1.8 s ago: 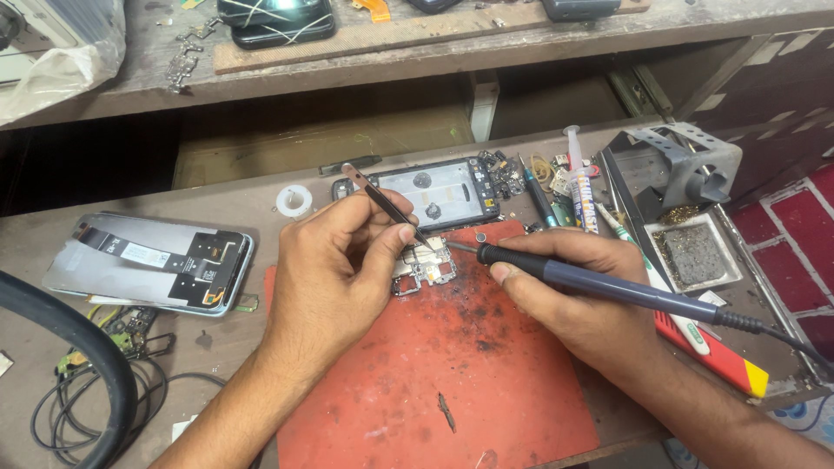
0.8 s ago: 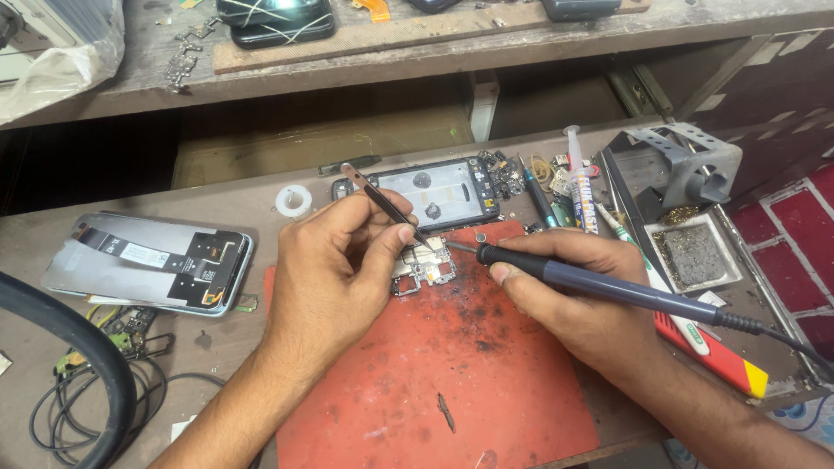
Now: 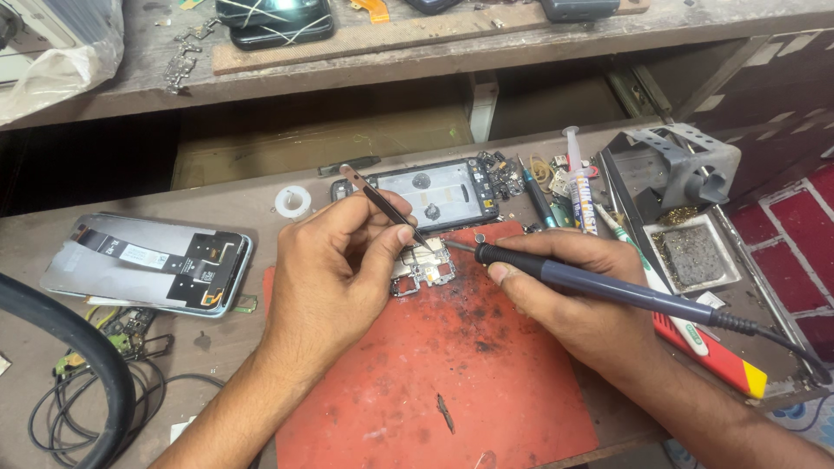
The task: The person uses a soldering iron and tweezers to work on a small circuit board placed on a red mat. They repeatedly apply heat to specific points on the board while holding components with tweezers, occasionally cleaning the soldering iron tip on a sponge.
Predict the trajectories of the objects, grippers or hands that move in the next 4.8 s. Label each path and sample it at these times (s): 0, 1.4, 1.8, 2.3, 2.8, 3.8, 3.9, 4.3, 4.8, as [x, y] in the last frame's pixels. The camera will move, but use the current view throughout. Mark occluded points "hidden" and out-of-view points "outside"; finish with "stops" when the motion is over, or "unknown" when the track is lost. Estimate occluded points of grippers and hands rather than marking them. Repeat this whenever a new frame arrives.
blue and black soldering iron: [584, 283] [585, 282] [585, 283] [586, 283] [586, 284] [588, 281] [587, 281] [600, 280] [596, 285]

